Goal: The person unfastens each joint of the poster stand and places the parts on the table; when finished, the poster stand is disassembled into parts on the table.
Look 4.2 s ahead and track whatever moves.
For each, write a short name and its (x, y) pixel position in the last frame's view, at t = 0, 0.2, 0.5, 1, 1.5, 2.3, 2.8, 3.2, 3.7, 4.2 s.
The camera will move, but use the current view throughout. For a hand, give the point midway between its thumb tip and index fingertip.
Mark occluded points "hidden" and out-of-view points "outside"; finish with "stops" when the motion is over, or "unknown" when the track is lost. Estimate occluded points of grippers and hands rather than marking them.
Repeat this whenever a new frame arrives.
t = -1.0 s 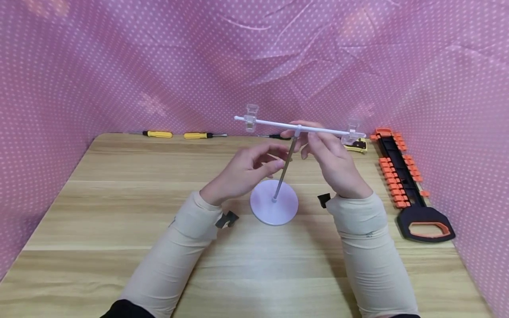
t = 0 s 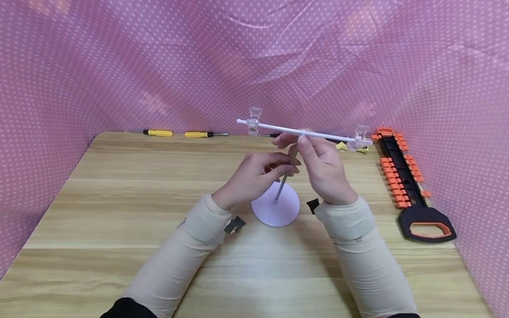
white crossbar with two clear clips: (304, 133) (304, 132) (304, 134) (302, 135) (302, 135) (301, 134) (312, 130) (319, 126) (323, 125) (331, 123)
right hand: (284, 139) (284, 141) (287, 146) (287, 148) (287, 149) (285, 145) (295, 140) (303, 135) (303, 132) (310, 129)

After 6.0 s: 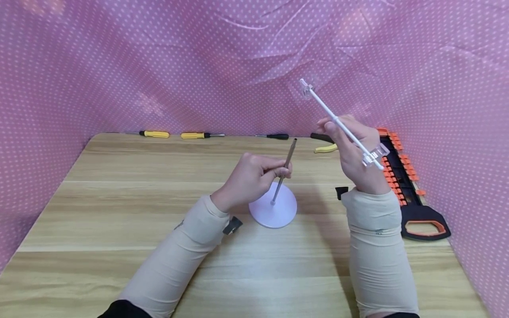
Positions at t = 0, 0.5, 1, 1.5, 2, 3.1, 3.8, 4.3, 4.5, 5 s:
white crossbar with two clear clips: (336, 120) (331, 122) (328, 125) (325, 127) (320, 129) (318, 131) (313, 134) (312, 137) stops
right hand: (318, 123) (314, 126) (312, 131) (310, 134) (308, 134) (309, 134) (306, 136) (306, 138) stops

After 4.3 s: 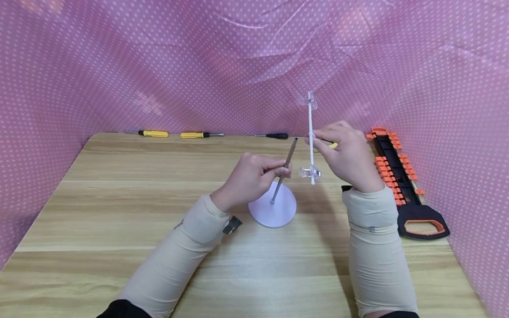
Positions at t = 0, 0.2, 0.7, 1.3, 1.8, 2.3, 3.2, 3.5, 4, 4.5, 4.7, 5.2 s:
white crossbar with two clear clips: (311, 136) (310, 137) (309, 139) (307, 142) (307, 142) (307, 144) (307, 146) (306, 147) (306, 148) stops
right hand: (305, 138) (304, 138) (304, 140) (302, 142) (303, 143) (304, 145) (303, 145) (304, 146) (302, 147) (302, 150) stops

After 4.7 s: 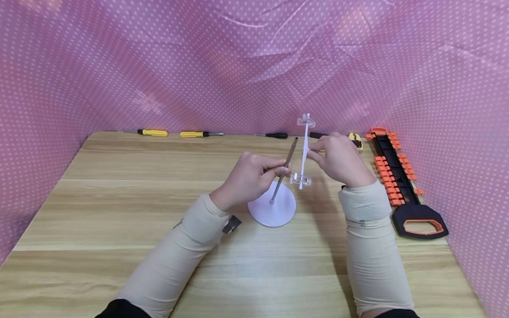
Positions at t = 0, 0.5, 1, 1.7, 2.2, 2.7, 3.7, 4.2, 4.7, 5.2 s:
white crossbar with two clear clips: (305, 149) (306, 151) (305, 152) (305, 153) (305, 154) (305, 154) (304, 156) (304, 157) (303, 159) (304, 162)
right hand: (302, 151) (303, 152) (303, 152) (302, 154) (302, 154) (300, 155) (300, 156) (299, 158) (300, 163) (301, 165)

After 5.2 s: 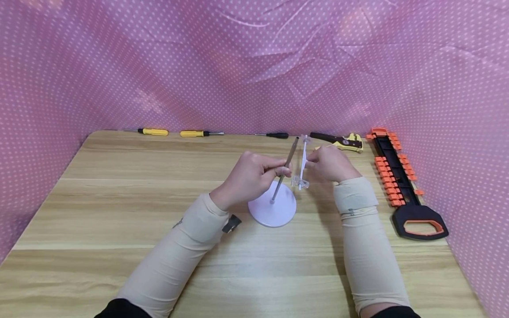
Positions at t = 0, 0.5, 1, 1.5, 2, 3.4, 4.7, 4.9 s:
white crossbar with two clear clips: (305, 162) (304, 164) (304, 167) (304, 169) (304, 170) (305, 175) stops
left hand: (287, 169) (287, 169) (287, 168) (286, 168) (286, 166) (286, 167) (282, 186) (277, 197)
right hand: (301, 165) (304, 170) (302, 172) (302, 174) (301, 175) (297, 150) (282, 155) (281, 156)

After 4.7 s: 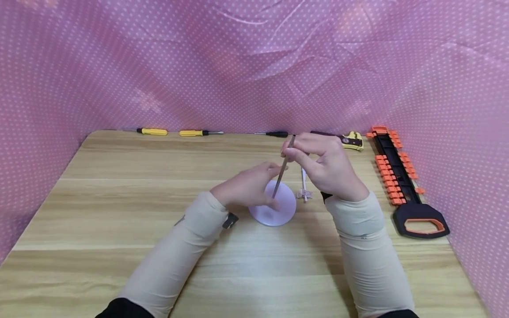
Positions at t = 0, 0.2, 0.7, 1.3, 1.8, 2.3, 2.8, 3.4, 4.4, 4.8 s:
left hand: (281, 185) (277, 196) (270, 204) stops

